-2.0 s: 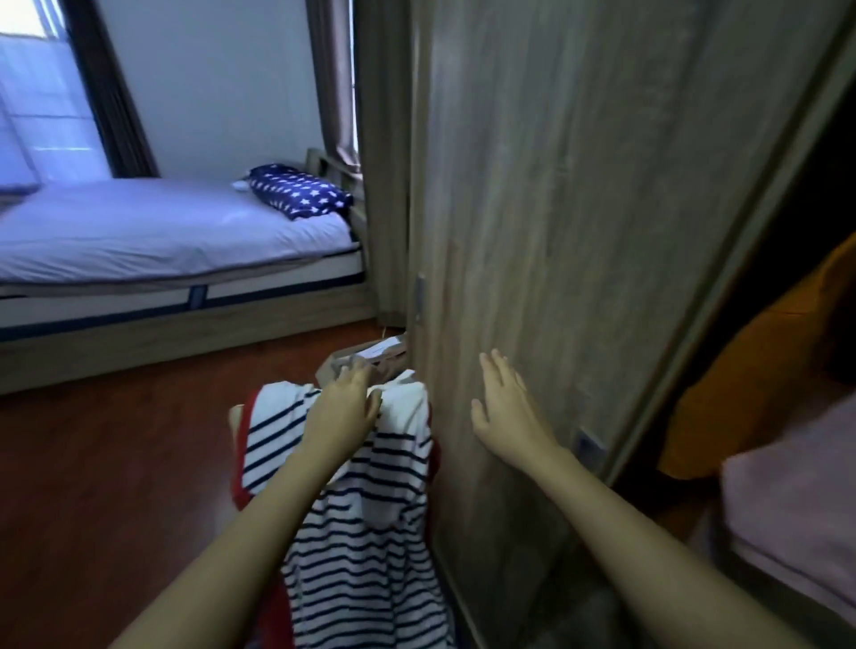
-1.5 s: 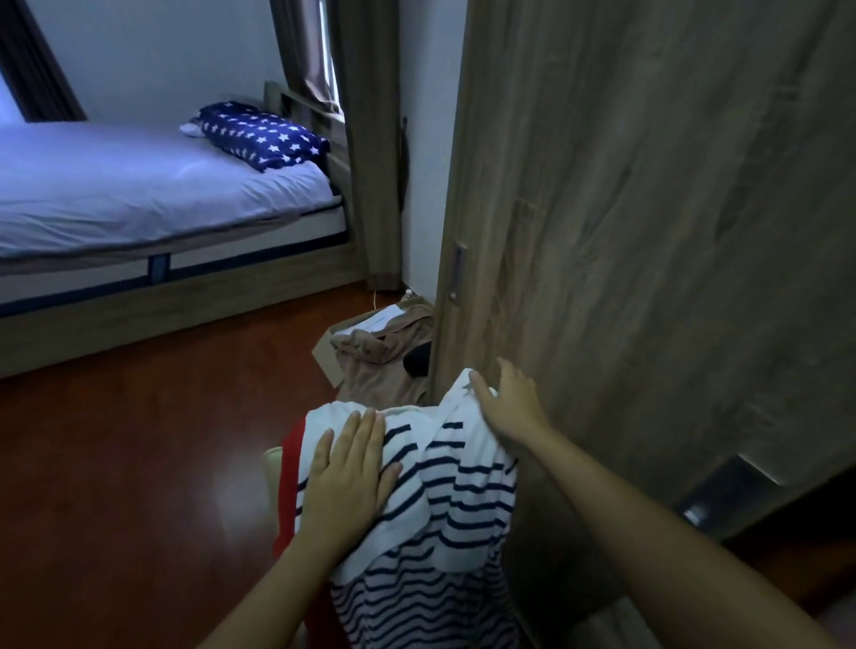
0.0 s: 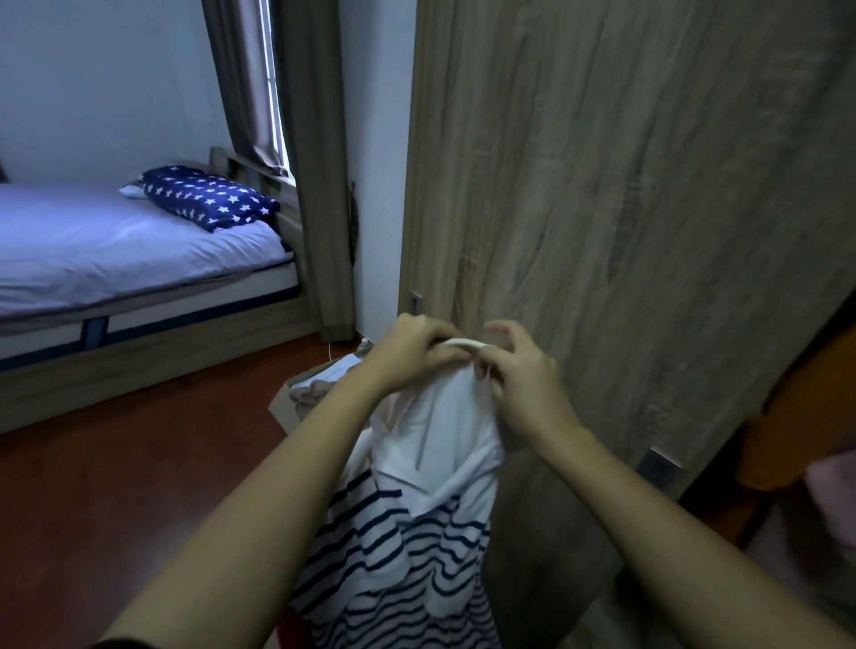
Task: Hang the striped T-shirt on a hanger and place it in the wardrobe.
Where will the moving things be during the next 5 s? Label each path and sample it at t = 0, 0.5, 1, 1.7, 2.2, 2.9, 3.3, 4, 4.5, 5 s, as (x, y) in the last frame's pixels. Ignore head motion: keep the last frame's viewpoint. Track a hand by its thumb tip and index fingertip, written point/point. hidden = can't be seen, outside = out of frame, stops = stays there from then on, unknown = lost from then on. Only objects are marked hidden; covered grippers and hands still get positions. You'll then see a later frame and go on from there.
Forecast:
white and navy striped shirt: (408, 549) outside outside outside outside outside outside outside outside outside
left hand: (469, 352)/(463, 355) (473, 369)/(458, 363) (664, 468)/(688, 441) outside outside outside outside outside outside outside
right hand: (488, 369)/(476, 362) (673, 398)/(629, 390) outside outside unknown

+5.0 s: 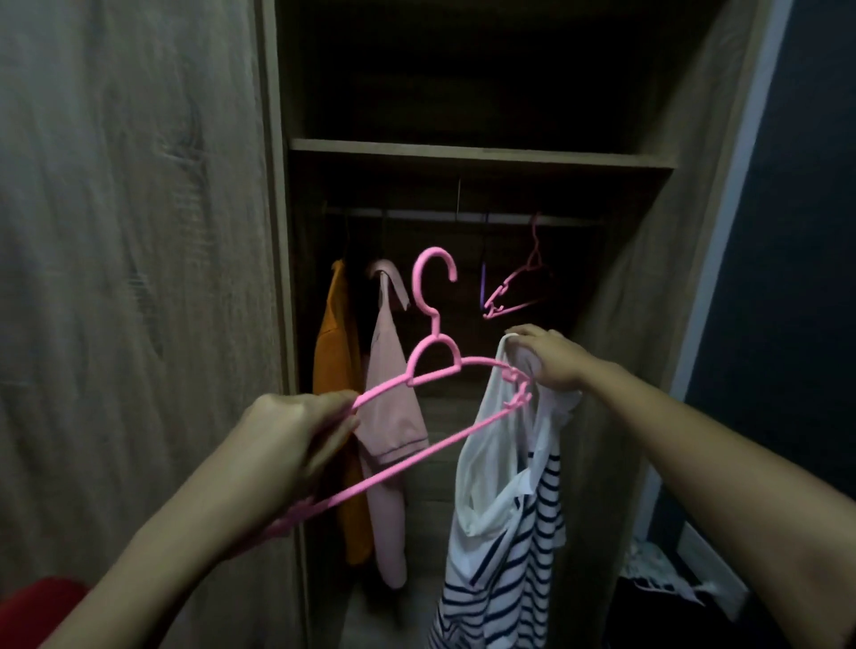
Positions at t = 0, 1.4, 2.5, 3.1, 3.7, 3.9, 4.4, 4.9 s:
white and navy striped shirt: (506, 522) (556, 501) (470, 482) (458, 490) (462, 483) (465, 464) (467, 487) (426, 499)
pink plastic hanger: (421, 395) (524, 363) (471, 327) (480, 327) (496, 307) (510, 283) (472, 316) (433, 348)
left hand: (360, 422)/(370, 414) (410, 490)/(422, 422) (376, 341)/(384, 340) (356, 340)/(363, 321) (314, 352)/(322, 350) (314, 415)/(312, 415) (357, 328)/(363, 317) (394, 387)/(385, 388)
right hand: (530, 377)/(504, 342) (558, 314)/(549, 305) (581, 345)/(571, 330) (567, 337)/(574, 344) (583, 321)/(587, 331) (599, 301)/(604, 315) (565, 312)/(566, 319) (464, 335)/(469, 347)

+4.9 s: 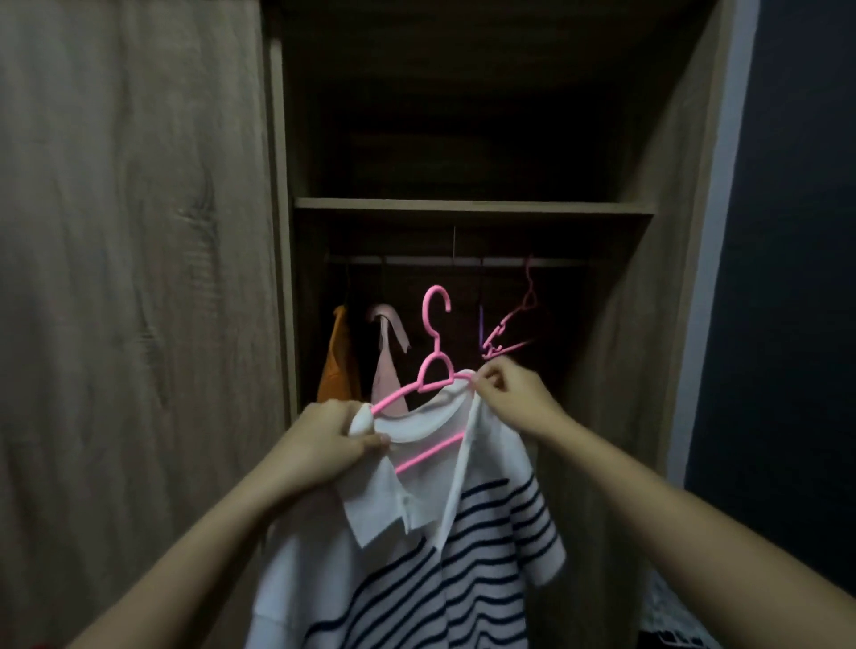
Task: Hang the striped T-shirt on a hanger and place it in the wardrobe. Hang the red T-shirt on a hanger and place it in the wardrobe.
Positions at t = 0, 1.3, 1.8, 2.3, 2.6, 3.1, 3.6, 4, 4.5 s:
white and navy striped shirt: (428, 549) (444, 347) (452, 361) (460, 401) stops
pink plastic hanger: (431, 395) (423, 291) (423, 297) hidden hidden hidden hidden hidden hidden
left hand: (393, 433)/(384, 435) (450, 322)/(442, 297) (421, 335)/(406, 310) (156, 481)/(134, 471) outside outside outside outside outside
right hand: (462, 379)/(467, 390) (429, 295)/(429, 301) (423, 288)/(417, 279) (224, 432)/(206, 424) (46, 582)/(31, 580) outside outside (109, 575)/(79, 564) (37, 584)/(16, 590)

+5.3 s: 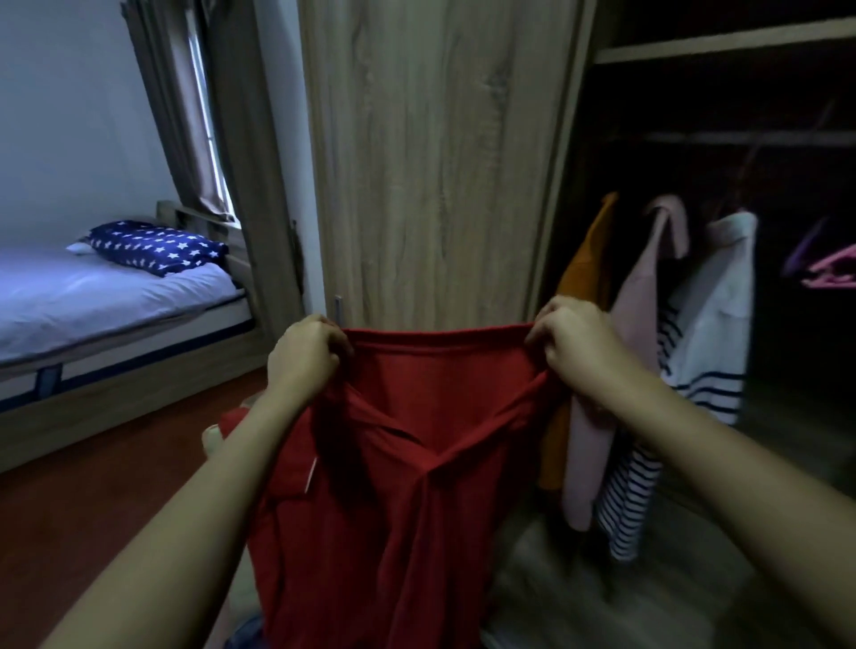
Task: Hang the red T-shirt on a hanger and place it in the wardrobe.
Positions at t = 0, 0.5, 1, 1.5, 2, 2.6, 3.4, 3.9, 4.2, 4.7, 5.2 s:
plain red collared shirt: (401, 488) (577, 522) (614, 492) (715, 471) outside outside (759, 490) (668, 455) (714, 465) (823, 498) (751, 520)
purple plastic hanger: (800, 252) (800, 252) (800, 252) (800, 252) (800, 252) (845, 219) (638, 287) (668, 324) (694, 307) (777, 281) (799, 357)
left hand: (323, 353)/(350, 348) (452, 348)/(477, 337) (524, 314)/(553, 310) (661, 271)/(669, 270) outside/(816, 180) (837, 198)/(819, 205) (580, 271)/(570, 302) (609, 346)/(607, 361) (606, 328)/(605, 304) (680, 459)/(701, 421) (683, 336)/(676, 333)
right hand: (550, 338)/(523, 337) (738, 403)/(684, 381) (836, 387)/(760, 352) outside/(853, 294) outside outside outside/(853, 334) (720, 322)/(706, 276) (746, 250)/(777, 259) outside (853, 338)/outside

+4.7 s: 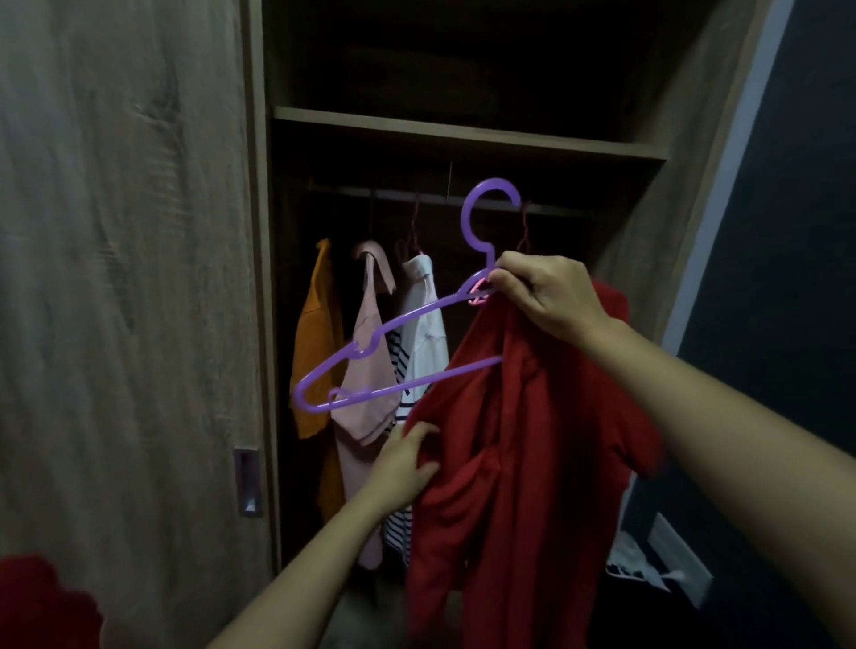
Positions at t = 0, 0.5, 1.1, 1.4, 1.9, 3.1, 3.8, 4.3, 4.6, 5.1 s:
plain red collared shirt: (522, 468) (486, 511) (471, 487) (452, 486) (456, 481) (440, 485) (455, 444) (464, 403) (487, 360) (498, 368)
purple plastic hanger: (461, 321) (484, 367) (496, 336) (475, 337) (474, 318) (458, 322) (471, 298) (481, 262) (487, 222) (483, 231)
pink plastic hanger: (515, 257) (515, 257) (515, 257) (515, 257) (515, 257) (515, 257) (514, 262) (527, 261) (535, 256) (537, 259)
left hand: (434, 474)/(438, 433) (409, 368)/(404, 366) (428, 341)/(414, 331) (392, 339)/(392, 329) (388, 331)/(385, 314) (420, 353)/(399, 361) (468, 341)/(455, 356) (485, 290)/(479, 303) (494, 249)/(494, 257) (510, 276)/(485, 268)
right hand: (501, 272)/(508, 281) (505, 346)/(516, 351) (514, 318)/(506, 321) (535, 325)/(531, 326) (531, 320)/(540, 315) (483, 292)/(481, 307) (471, 278)/(505, 263) (506, 289)/(529, 265) (525, 288)/(542, 260) (536, 297)/(549, 262)

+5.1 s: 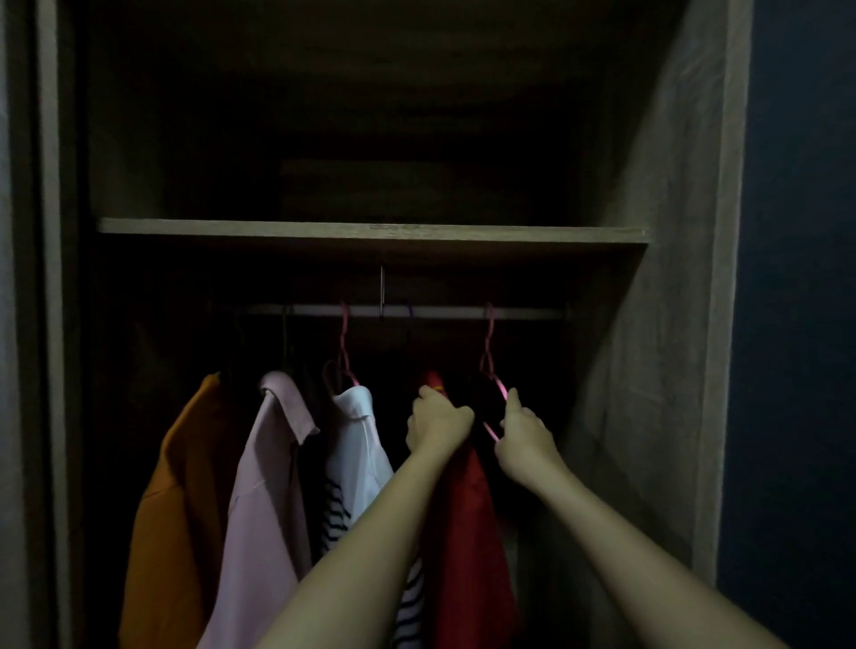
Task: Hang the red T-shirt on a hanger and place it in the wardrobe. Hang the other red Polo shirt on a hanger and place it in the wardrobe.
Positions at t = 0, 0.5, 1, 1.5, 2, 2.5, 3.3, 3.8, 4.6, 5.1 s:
plain red collared shirt: (465, 549) (397, 563) stops
pink plastic hanger: (495, 388) (506, 432) stops
left hand: (462, 413)/(430, 400) (306, 470)/(300, 441) outside unknown
right hand: (501, 443)/(516, 388) (363, 485)/(371, 437) outside outside outside unknown

